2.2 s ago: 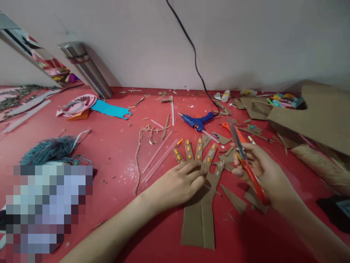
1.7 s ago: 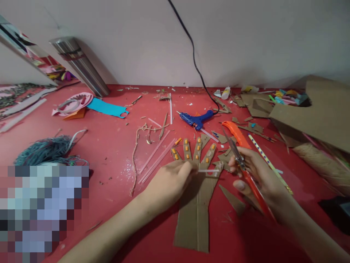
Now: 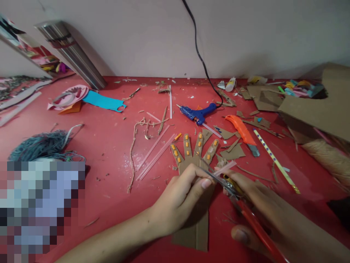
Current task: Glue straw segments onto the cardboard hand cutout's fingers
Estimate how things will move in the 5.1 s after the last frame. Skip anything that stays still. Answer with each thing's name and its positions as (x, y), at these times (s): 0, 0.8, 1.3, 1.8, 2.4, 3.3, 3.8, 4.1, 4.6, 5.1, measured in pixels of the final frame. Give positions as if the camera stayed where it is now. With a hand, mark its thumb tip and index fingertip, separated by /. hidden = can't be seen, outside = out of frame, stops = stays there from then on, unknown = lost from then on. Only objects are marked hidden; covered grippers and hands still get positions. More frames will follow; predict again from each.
red and yellow scissors: (235, 194) (236, 194) (232, 192) (239, 188) (232, 191) (233, 191) (233, 193) (232, 193) (233, 194) (237, 182)
translucent pink straw piece: (222, 170) (219, 171) (210, 174) (210, 166) (217, 176) (220, 175) (219, 174) (219, 172) (216, 170) (204, 168)
left hand: (209, 179)/(210, 185) (211, 176)/(207, 188) (210, 175)/(206, 188) (204, 171)/(215, 180) (208, 179)/(217, 189) (211, 181)/(225, 187) (211, 179)/(225, 183) (212, 180)/(226, 185) (212, 178)/(220, 190) (204, 170)/(212, 179)
right hand: (228, 221)/(213, 171) (231, 212)/(218, 180) (223, 206)/(218, 181) (227, 224)/(226, 165) (221, 232)/(224, 166) (224, 226)/(214, 174) (220, 226)/(214, 178) (219, 223)/(216, 177) (218, 221)/(214, 178) (223, 207)/(221, 163)

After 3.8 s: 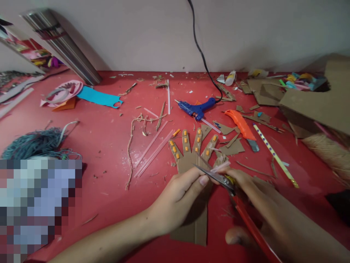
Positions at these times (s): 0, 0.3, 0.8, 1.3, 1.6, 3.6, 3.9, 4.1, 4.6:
red and yellow scissors: (232, 188) (231, 189) (232, 190) (236, 177) (236, 177) (260, 168) (243, 171) (235, 175) (231, 180)
translucent pink straw piece: (218, 169) (218, 168) (214, 166) (203, 164) (205, 162) (207, 152) (203, 156) (203, 155) (218, 168)
left hand: (210, 175)/(224, 179) (210, 176)/(225, 180) (211, 174)/(219, 186) (203, 167)/(211, 175) (208, 167)/(211, 180) (205, 160)/(210, 164) (206, 163)/(206, 173) (205, 165)/(206, 177) (208, 176)/(219, 190)
right hand: (219, 221)/(213, 174) (217, 218)/(214, 173) (216, 216)/(213, 174) (222, 203)/(219, 159) (219, 198)/(217, 161) (241, 178)/(237, 152) (223, 200)/(224, 151) (219, 208)/(218, 154) (216, 218)/(214, 158)

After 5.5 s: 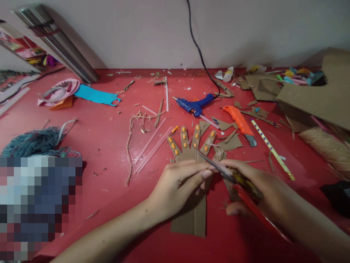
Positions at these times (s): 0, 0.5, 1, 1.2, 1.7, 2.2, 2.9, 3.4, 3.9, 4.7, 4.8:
red and yellow scissors: (236, 181) (238, 157) (257, 148) (269, 143) (267, 142) (266, 141) (253, 152) (261, 152) (268, 152) (235, 173) (234, 173)
translucent pink straw piece: (149, 110) (149, 110) (149, 110) (149, 110) (150, 105) (151, 100) (205, 139) (205, 137) (202, 138) (227, 157) (227, 157)
left hand: (209, 171)/(206, 195) (210, 169)/(213, 173) (159, 135)/(166, 126) (149, 133)/(156, 131) (149, 117)/(155, 118) (147, 102)/(152, 109) (198, 145)/(187, 148) (197, 146)/(190, 152) (195, 147)/(188, 157) (212, 164)/(207, 172) (214, 166)/(208, 175)
right hand: (218, 210)/(213, 168) (222, 170)/(226, 146) unknown

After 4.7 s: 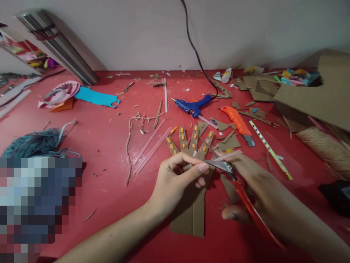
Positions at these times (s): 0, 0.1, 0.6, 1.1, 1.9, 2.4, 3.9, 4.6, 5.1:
red and yellow scissors: (232, 172) (232, 173) (232, 174) (235, 165) (257, 167) (257, 168) (241, 172) (233, 178) (230, 178)
translucent pink straw piece: (223, 157) (223, 157) (212, 163) (201, 152) (225, 179) (225, 178) (211, 154) (217, 160) (214, 157)
left hand: (209, 164)/(204, 172) (211, 166)/(205, 175) (211, 165)/(205, 175) (202, 155)/(202, 154) (226, 180)/(223, 181) (221, 183)/(225, 183) (200, 161)/(205, 169) (200, 168)/(212, 171) (202, 165)/(203, 180)
right hand: (213, 203)/(212, 164) (213, 200)/(212, 163) (215, 199)/(212, 167) (215, 191)/(215, 153) (226, 179)/(228, 171) (228, 175)/(227, 167) (223, 194)/(217, 164) (216, 201)/(220, 182) (214, 196)/(215, 180)

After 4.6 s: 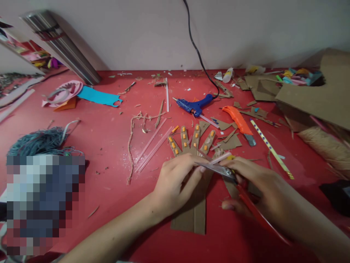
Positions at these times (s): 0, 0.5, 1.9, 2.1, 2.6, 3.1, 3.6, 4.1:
red and yellow scissors: (234, 177) (231, 176) (239, 151) (241, 151) (244, 149) (244, 148) (236, 148) (224, 155)
left hand: (201, 166)/(213, 169) (203, 163)/(204, 178) (152, 138)/(149, 147) (154, 141)/(153, 147) (157, 137)/(158, 141) (165, 138)/(172, 137) (199, 160)/(203, 158) (231, 205)/(226, 203)
right hand: (218, 199)/(221, 180) (216, 194)/(216, 178) (229, 159)/(232, 148) (230, 157)/(235, 147) (231, 154)/(238, 144) (232, 154)/(237, 145) (232, 164)/(230, 143) (220, 170)/(220, 145)

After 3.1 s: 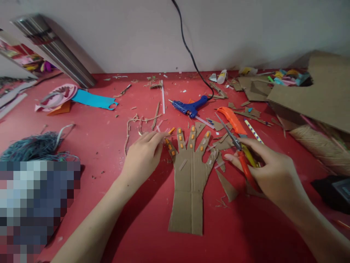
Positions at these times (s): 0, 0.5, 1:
red and yellow scissors: (238, 148) (231, 148) (219, 155)
left hand: (162, 141)/(168, 139) (195, 161)/(198, 159) (227, 205)/(223, 203)
right hand: (226, 154)/(231, 145) (227, 164)/(225, 143) (215, 170)/(215, 146)

